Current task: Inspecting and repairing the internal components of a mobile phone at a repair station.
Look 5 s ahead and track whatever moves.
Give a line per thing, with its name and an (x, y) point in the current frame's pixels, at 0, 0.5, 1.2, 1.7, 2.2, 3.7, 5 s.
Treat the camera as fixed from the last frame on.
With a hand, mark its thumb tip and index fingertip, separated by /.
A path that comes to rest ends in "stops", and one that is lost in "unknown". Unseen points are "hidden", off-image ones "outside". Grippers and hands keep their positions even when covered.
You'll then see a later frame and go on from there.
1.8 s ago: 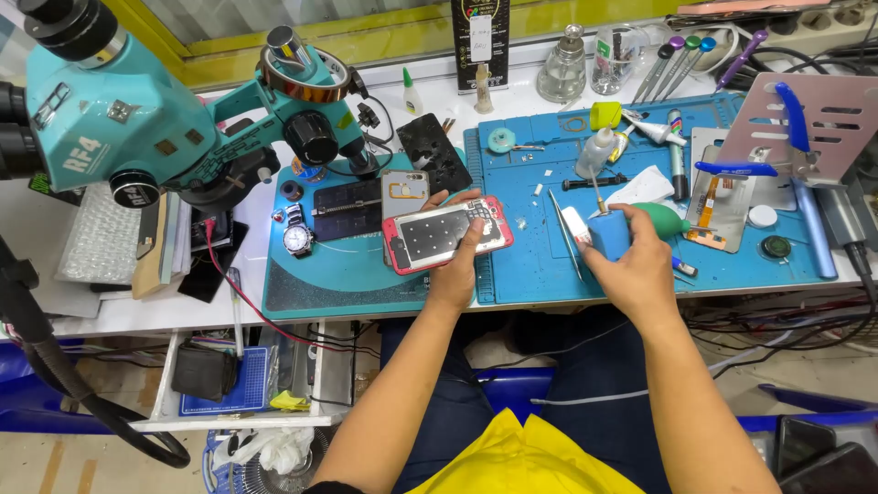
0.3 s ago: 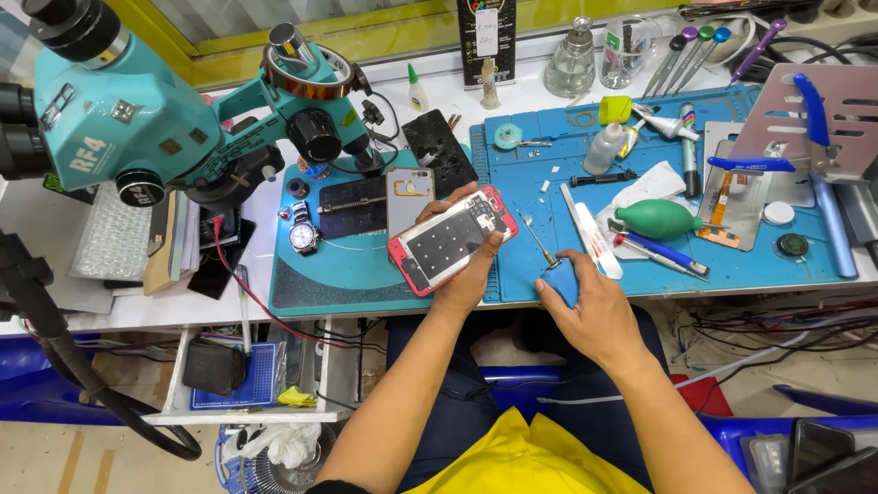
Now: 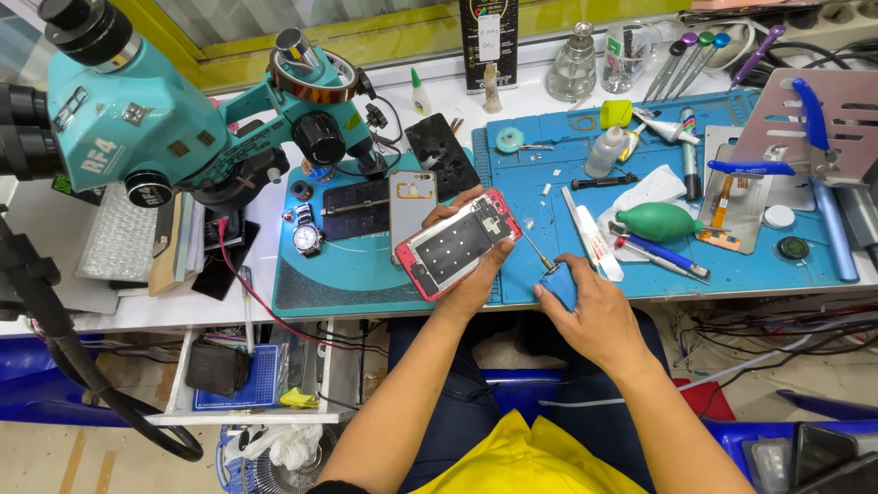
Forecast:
left hand: (504, 230)/(468, 212) (509, 235)/(470, 214) (514, 241)/(475, 219) (518, 244)/(479, 220) (523, 246)/(483, 219) (537, 245)/(493, 215) (531, 247)/(483, 212)

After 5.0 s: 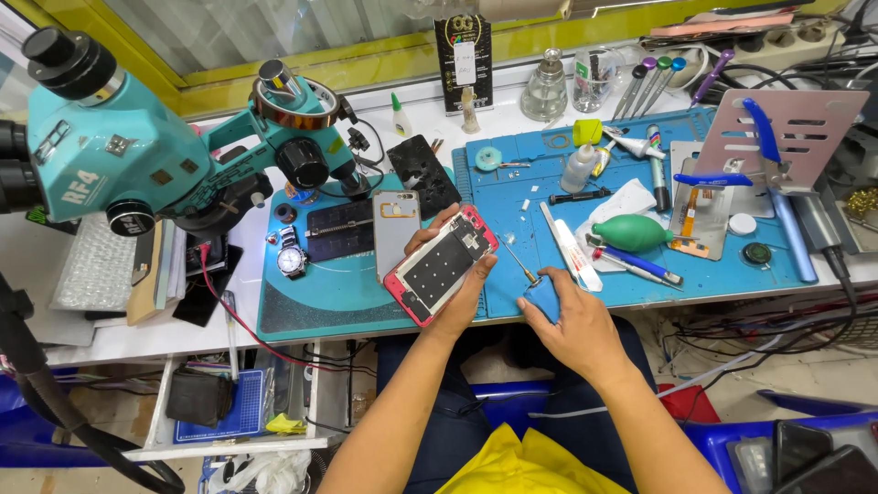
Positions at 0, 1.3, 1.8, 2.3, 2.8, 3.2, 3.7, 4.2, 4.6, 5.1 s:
red phone frame: (440, 266) (438, 263) (436, 265) (440, 273) (520, 356) (440, 290) (437, 273) (453, 277) stops
blue rotary glue remover tool: (547, 301) (624, 280) (644, 289) (663, 317) (665, 332) (609, 314) (567, 298) (558, 309) stops
left hand: (510, 260)/(463, 228) (480, 249)/(424, 211) (463, 254)/(415, 211) (425, 263)/(456, 241) (486, 331)/(548, 340) (436, 317)/(456, 258) (484, 290)/(441, 243) (511, 298)/(463, 249) (522, 302)/(475, 251) (534, 301)/(491, 253)
right hand: (520, 304)/(540, 278) (653, 242)/(591, 216) (695, 276)/(612, 232) (720, 267)/(607, 272) (705, 286)/(634, 293) (624, 302)/(571, 270) (550, 298)/(554, 267) (536, 309)/(543, 276) stops

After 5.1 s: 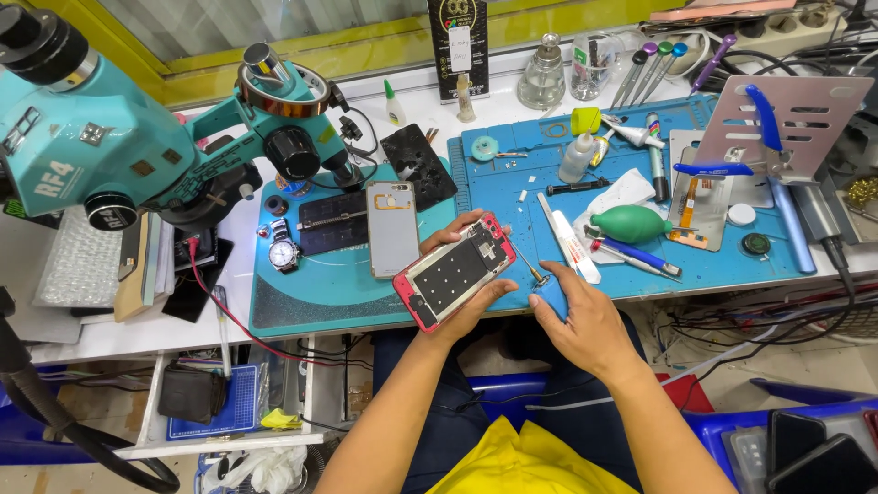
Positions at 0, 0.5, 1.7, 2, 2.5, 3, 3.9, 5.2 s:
red phone frame: (454, 272) (459, 275) (459, 274) (457, 276) (458, 277) (459, 277) (455, 276) (424, 252)
left hand: (532, 292)/(488, 243) (528, 291)/(476, 245) (532, 290)/(478, 244) (529, 292)/(476, 245) (527, 291)/(475, 247) (524, 292)/(470, 246) (526, 284)/(475, 244) (408, 250)/(431, 211)

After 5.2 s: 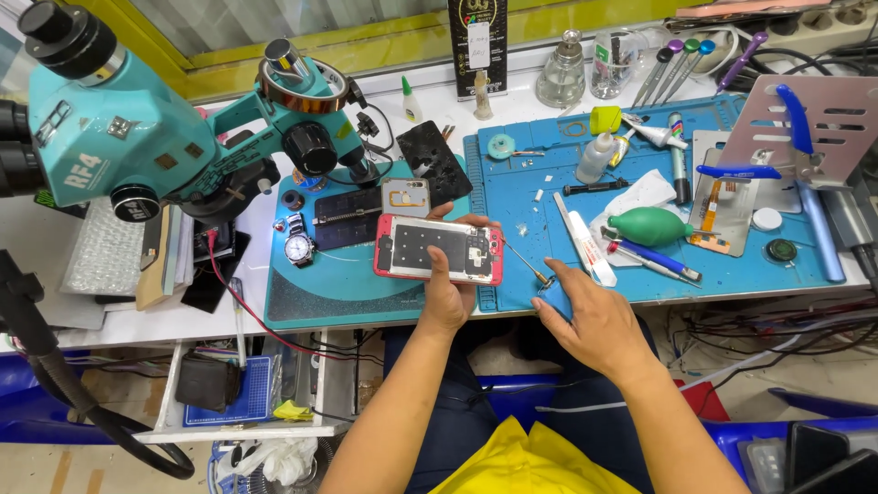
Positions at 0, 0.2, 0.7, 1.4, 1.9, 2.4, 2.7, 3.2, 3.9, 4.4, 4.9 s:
red phone frame: (439, 251) (440, 252) (441, 248) (440, 241) (446, 234) (446, 234) (447, 235) (451, 236) (455, 236) (445, 236) (445, 236)
left hand: (423, 248)/(446, 209) (424, 249)/(449, 211) (418, 249)/(449, 201) (390, 252)/(444, 192) (389, 240)/(462, 188) (387, 240)/(466, 188) (387, 239)/(469, 187) (390, 240)/(472, 191) (397, 239)/(476, 191) (388, 244)/(462, 186) (385, 245)/(461, 186)

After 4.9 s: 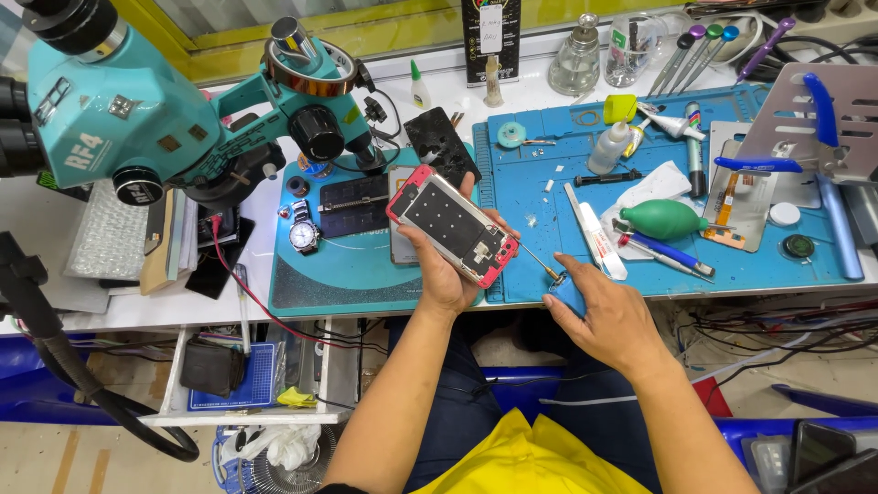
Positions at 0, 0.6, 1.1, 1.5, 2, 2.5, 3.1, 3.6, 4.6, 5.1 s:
red phone frame: (453, 226) (456, 226) (459, 225) (458, 225) (447, 227) (465, 226) (477, 231) (483, 239) (490, 249) (491, 254)
left hand: (391, 234)/(470, 175) (395, 232)/(472, 174) (400, 231)/(481, 178) (399, 233)/(478, 177) (396, 261)/(464, 181) (416, 232)/(473, 182) (430, 232)/(479, 188) (413, 206)/(513, 203) (416, 196)/(539, 222) (423, 192)/(541, 238)
right hand: (547, 296)/(554, 257) (546, 297)/(553, 256) (546, 294)/(553, 255) (548, 293)/(555, 254) (547, 295)/(554, 257) (550, 294)/(555, 254) (540, 280)/(551, 240) (556, 300)/(555, 259) (554, 287)/(559, 244) (558, 279)/(565, 237)

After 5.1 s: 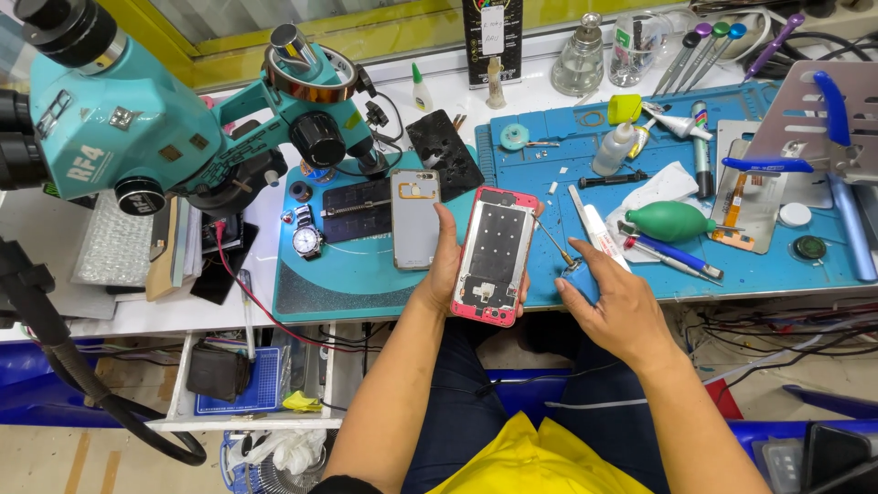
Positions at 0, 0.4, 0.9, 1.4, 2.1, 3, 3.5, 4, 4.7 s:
red phone frame: (494, 257) (514, 258) (502, 248) (505, 247) (512, 254) (492, 256) (518, 276) (562, 251) (534, 306)
blue rotary glue remover tool: (584, 283) (588, 284) (583, 277) (576, 280) (585, 276) (602, 282) (592, 269) (640, 278) (611, 295)
left hand: (425, 195)/(545, 240) (474, 213)/(549, 262) (461, 216)/(539, 231) (469, 220)/(539, 229) (475, 225)/(547, 231) (444, 201)/(536, 234) (496, 224)/(545, 242) (554, 298)/(510, 210) (538, 300)/(544, 281)
right hand: (562, 281)/(569, 239) (564, 280)/(581, 232) (560, 268)/(577, 228) (554, 276)/(568, 236) (561, 268)/(576, 229) (576, 280)/(591, 244) (555, 258)/(579, 230) (608, 251)/(642, 227) (570, 285)/(596, 248)

